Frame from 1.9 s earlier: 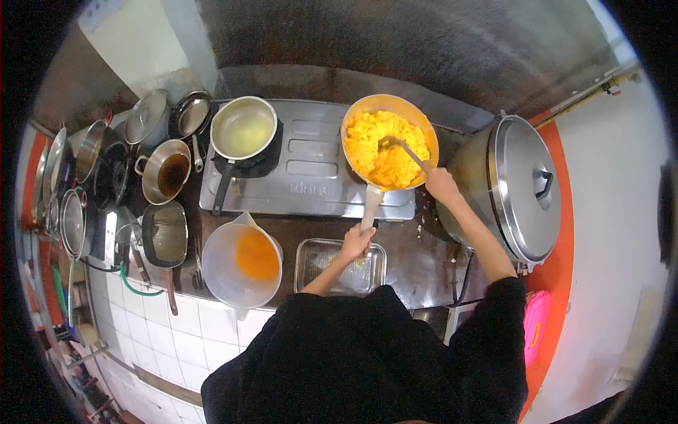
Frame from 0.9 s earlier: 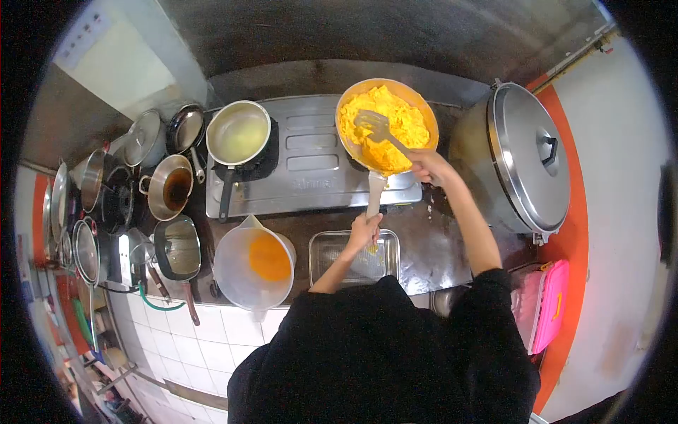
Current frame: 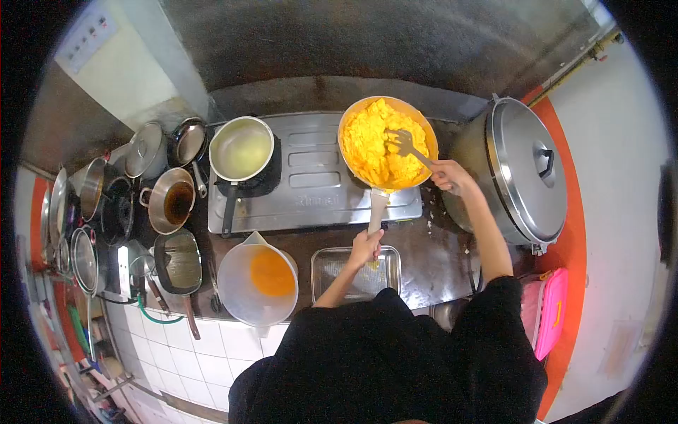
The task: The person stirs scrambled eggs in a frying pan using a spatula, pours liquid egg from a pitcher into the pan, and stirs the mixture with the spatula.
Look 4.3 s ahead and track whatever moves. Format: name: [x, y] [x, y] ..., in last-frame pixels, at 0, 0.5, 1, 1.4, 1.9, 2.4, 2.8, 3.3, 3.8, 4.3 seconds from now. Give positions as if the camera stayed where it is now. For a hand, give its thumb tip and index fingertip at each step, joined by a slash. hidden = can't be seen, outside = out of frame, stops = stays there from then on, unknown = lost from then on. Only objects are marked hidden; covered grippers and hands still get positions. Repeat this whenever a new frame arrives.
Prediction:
gray slotted spatula: [420, 157] [429, 169] [377, 161] [393, 150] [379, 155] [385, 176] [385, 152] [426, 161] [394, 179] [411, 175]
right hand: [434, 166]/[427, 167] [451, 184]/[441, 169] [389, 181]/[386, 172] [399, 168]/[394, 164] [384, 174]/[382, 163] [398, 206]/[394, 191] [399, 178]/[392, 162] [455, 190]/[440, 168] [404, 196]/[394, 181] [427, 183]/[432, 190]

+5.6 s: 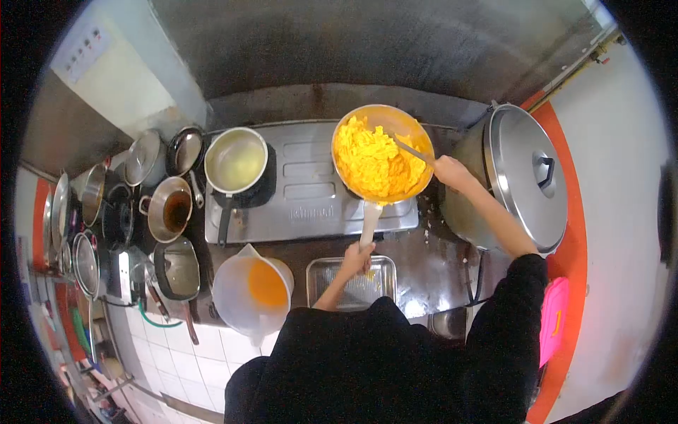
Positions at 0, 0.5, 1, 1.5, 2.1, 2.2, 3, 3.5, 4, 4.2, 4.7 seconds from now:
gray slotted spatula: [413, 152] [400, 187] [442, 142] [387, 131] [412, 145] [408, 176] [400, 184] [431, 180] [431, 161] [430, 167] [424, 180]
right hand: [437, 169]/[423, 152] [415, 207]/[409, 187] [455, 148]/[461, 149] [412, 134]/[394, 128] [449, 151]/[434, 144] [435, 188]/[427, 177] [420, 207]/[415, 189] [457, 200]/[447, 181] [457, 171]/[452, 158] [462, 178]/[457, 168] [455, 195]/[449, 182]

